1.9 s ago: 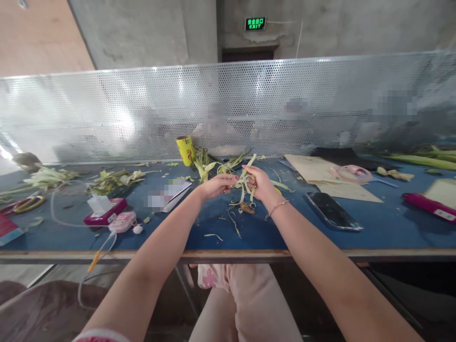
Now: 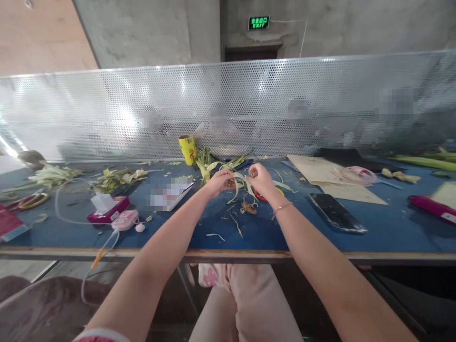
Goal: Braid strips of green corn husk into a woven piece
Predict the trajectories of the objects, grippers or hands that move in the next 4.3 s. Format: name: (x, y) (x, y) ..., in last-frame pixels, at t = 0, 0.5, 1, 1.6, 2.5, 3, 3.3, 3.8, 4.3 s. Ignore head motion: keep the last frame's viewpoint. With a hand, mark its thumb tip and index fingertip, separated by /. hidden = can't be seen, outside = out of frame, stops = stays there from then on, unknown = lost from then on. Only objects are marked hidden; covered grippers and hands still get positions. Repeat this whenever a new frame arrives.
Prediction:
left hand: (236, 176)/(232, 177) (233, 177)/(230, 176) (236, 174)/(232, 178) (235, 178)/(234, 180) (238, 180)/(235, 181) (235, 180)/(232, 180) (232, 186)/(230, 187) (240, 187)/(235, 193) (237, 181)/(235, 188)
right hand: (247, 178)/(248, 173) (237, 186)/(227, 177) (235, 183)/(229, 184) (237, 178)/(235, 180) (241, 179)/(240, 183) (239, 181)/(238, 189) (238, 179)/(246, 187) (235, 177)/(235, 183) (241, 169)/(240, 181)

